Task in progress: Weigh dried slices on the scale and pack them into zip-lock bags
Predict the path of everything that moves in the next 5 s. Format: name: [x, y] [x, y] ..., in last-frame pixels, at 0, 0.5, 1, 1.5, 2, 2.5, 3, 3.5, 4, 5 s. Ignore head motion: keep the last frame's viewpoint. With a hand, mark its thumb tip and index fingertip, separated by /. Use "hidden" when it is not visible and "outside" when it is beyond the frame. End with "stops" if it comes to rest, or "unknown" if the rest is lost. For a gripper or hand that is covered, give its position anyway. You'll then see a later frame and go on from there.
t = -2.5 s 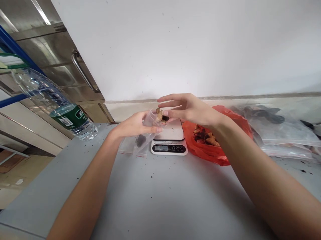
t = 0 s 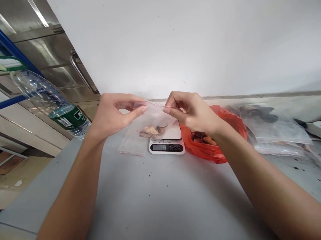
clear zip-lock bag: [156, 122] [163, 128] [167, 130] [169, 131] [174, 132] [172, 124] [191, 133] outside [285, 117] [285, 117]
red plastic bag of dried slices: [213, 136] [213, 136] [213, 136] [213, 136] [213, 136] [213, 136] [213, 136] [213, 136] [217, 132] [221, 132]
handful of dried slices: [152, 131] [162, 140] [165, 143] [169, 142] [171, 142] [169, 137] [177, 144] [279, 96] [266, 106] hidden
left hand: [149, 106]/[149, 109] [161, 107]/[159, 113] [166, 109]/[166, 114] [170, 109]/[165, 110] [170, 108]/[164, 114] [165, 99]/[155, 106] [194, 111]/[191, 115] [247, 82]/[229, 99] [247, 145]/[232, 128] [246, 134]/[231, 135]
right hand: [159, 111]/[171, 115] [165, 112]/[174, 116] [169, 113]/[180, 120] [168, 113]/[175, 119] [165, 115]/[177, 123] [178, 113]/[195, 118] [192, 137]/[198, 137] outside/[307, 69] [266, 120]/[255, 105] [277, 113]/[255, 106]

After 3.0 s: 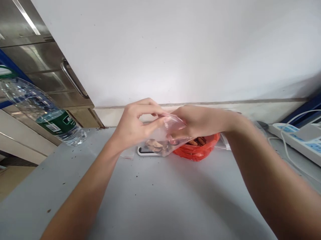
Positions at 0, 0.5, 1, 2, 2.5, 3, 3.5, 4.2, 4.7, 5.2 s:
clear zip-lock bag: [165, 135] [278, 96] [242, 122] [239, 123] stops
red plastic bag of dried slices: [197, 144] [197, 144] [195, 135] [197, 135] [193, 134] [195, 137] [197, 135] [196, 132] [193, 134] [193, 135]
handful of dried slices: [157, 145] [233, 106] [234, 112] hidden hidden hidden hidden hidden hidden hidden
left hand: [169, 117]/[168, 121] [206, 96]/[198, 108] [218, 146]/[209, 131] [216, 136]/[207, 137] [177, 147]/[175, 151] [181, 145]/[183, 152] [188, 150]/[185, 151] [178, 138]/[174, 144] [176, 138]/[172, 144] [173, 139]/[171, 142]
right hand: [171, 139]/[175, 139] [270, 92]/[249, 86] [234, 124]/[227, 111] [238, 118]/[225, 112] [207, 146]/[210, 146] [200, 140]/[215, 137] [191, 126]/[198, 129] [174, 137]/[178, 129] [175, 135]/[176, 138] [179, 141]/[178, 140]

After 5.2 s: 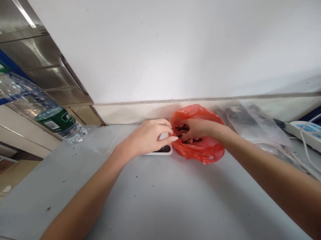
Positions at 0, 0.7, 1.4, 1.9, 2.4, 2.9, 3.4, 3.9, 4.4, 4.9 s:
handful of dried slices: hidden [179, 128] [191, 121] [191, 124] [184, 120] [152, 125] [154, 131] stops
left hand: [175, 137]/[173, 141] [174, 138]/[173, 142] [173, 137]/[170, 142] [161, 141]/[165, 140] [142, 142]/[145, 134] [127, 137]/[130, 131] [140, 139]/[138, 139] [139, 139]/[136, 139] [140, 138]/[137, 138] [139, 129]/[145, 125]
right hand: [182, 140]/[181, 138] [181, 135]/[179, 139] [189, 127]/[178, 126] [189, 131]/[180, 130] [178, 123]/[173, 126] [151, 129]/[144, 127] [150, 130]/[146, 126] [163, 123]/[154, 124] [167, 114]/[158, 115] unknown

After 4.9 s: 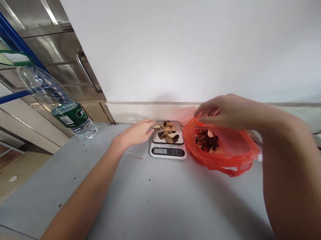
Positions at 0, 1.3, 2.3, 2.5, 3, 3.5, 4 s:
left hand: [153, 129]/[157, 125] [189, 125]/[186, 129] [142, 132]/[143, 129] [140, 135]/[140, 132] [139, 137]/[141, 135] [140, 150]/[140, 141] [134, 161]/[137, 148]

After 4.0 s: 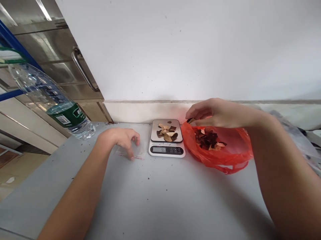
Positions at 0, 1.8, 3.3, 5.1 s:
clear zip-lock bag: [131, 148] [132, 144] [143, 126] [142, 137]
left hand: [133, 160]/[135, 148] [134, 149]/[133, 150] [144, 118]/[143, 119] [159, 145]/[156, 127]

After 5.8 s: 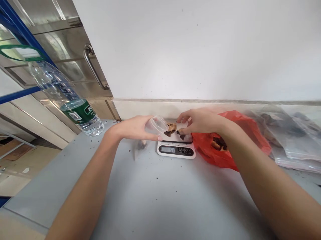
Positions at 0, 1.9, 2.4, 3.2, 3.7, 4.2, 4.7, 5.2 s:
clear zip-lock bag: [148, 137] hidden hidden [139, 137] [137, 132] [187, 131] [182, 129] [183, 133]
handful of dried slices: [174, 130] [169, 130] [157, 132] [131, 143] [130, 140] [192, 148] [183, 147] [184, 148]
right hand: [182, 132]/[176, 125] [169, 136]/[164, 136] [158, 134]/[155, 130] [169, 138]/[158, 136] [171, 129]/[154, 122] [182, 106]/[188, 112] [203, 111]/[199, 104] [205, 118]/[217, 126]

